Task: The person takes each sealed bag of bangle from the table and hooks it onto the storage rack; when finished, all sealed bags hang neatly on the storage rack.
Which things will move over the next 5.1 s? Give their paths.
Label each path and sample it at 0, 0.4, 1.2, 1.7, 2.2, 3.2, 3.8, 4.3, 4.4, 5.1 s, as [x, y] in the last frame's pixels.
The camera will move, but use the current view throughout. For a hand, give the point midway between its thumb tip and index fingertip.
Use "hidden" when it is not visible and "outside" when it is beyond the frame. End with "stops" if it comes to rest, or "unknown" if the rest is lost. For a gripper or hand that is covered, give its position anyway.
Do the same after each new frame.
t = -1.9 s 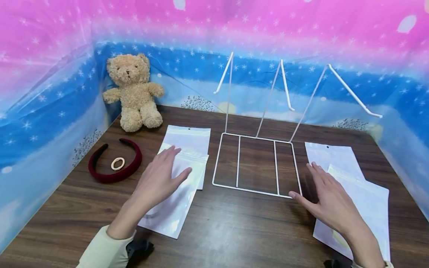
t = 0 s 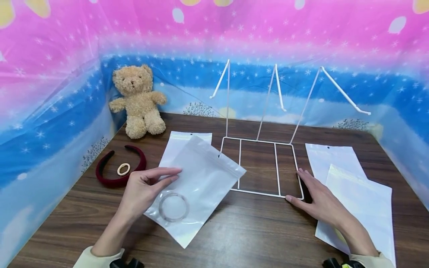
white sealed bag with gray-brown bangle: [194, 189] [209, 165] [211, 142] [219, 122] [224, 102] [223, 97] stops
white sealed bag with dark gray bangle: [179, 146] [179, 146] [179, 146] [179, 146] [179, 146] [179, 146] [179, 146] [192, 161] [193, 160] [196, 161]
left hand: [175, 173] [179, 157] [182, 135] [193, 117] [202, 99] [200, 108] [177, 148] [176, 149] [176, 150] [175, 154]

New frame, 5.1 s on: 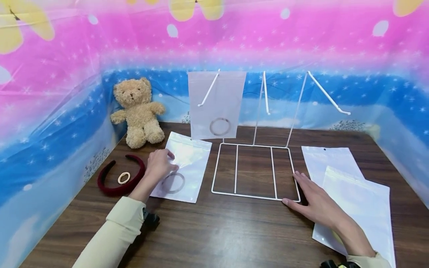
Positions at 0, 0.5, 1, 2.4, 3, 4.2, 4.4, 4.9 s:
white sealed bag with dark gray bangle: [182, 167] [175, 174] [184, 173] [262, 160] [261, 155] [258, 114] [258, 113] [259, 109]
left hand: [173, 161] [159, 165] [166, 169] [232, 154] [231, 149] [238, 109] stops

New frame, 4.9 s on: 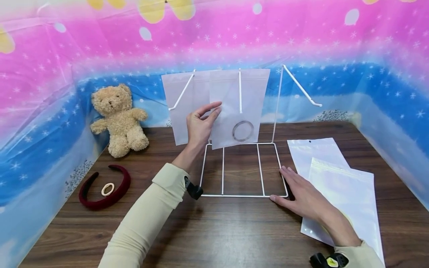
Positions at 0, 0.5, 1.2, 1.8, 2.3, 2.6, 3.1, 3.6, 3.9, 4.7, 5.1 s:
white sealed bag with yellow bangle: [345, 200] [345, 200] [345, 200] [345, 200] [345, 200] [345, 200] [345, 200] [345, 200] [340, 207] [336, 187] [328, 174]
left hand: [216, 107] [215, 108] [190, 147] [196, 170] [202, 174] [204, 177] unknown

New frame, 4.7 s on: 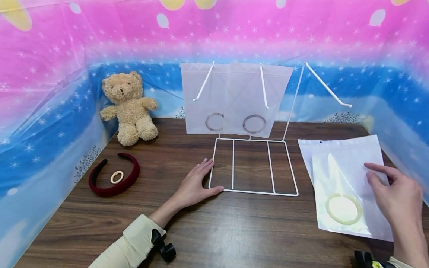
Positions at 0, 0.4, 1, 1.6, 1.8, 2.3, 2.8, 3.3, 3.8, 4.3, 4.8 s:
white sealed bag with yellow bangle: [350, 190] [344, 177] [341, 163] [348, 156] [340, 155] [322, 132] [307, 113] [304, 109] [304, 105] stops
right hand: [359, 169] [352, 161] [354, 161] [362, 156] [355, 153] [335, 132] [322, 111] [316, 106] [316, 112] [336, 136] [336, 155]

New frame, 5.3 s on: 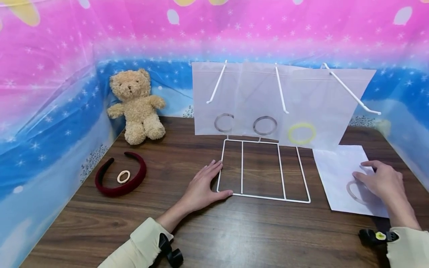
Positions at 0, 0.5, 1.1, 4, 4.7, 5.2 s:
white sealed bag with mauve bangle: [349, 179] [346, 182] [355, 175] hidden [287, 159] [286, 160]
right hand: [350, 168] [355, 169] [357, 160] unknown

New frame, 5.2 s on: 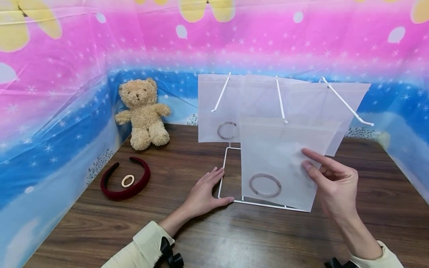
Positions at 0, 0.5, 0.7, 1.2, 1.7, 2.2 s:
white sealed bag with mauve bangle: [285, 163] [279, 149] [276, 135] [273, 124] [275, 123] [275, 117]
right hand: [297, 157] [291, 142] [286, 131] [283, 120] [282, 121] [285, 135]

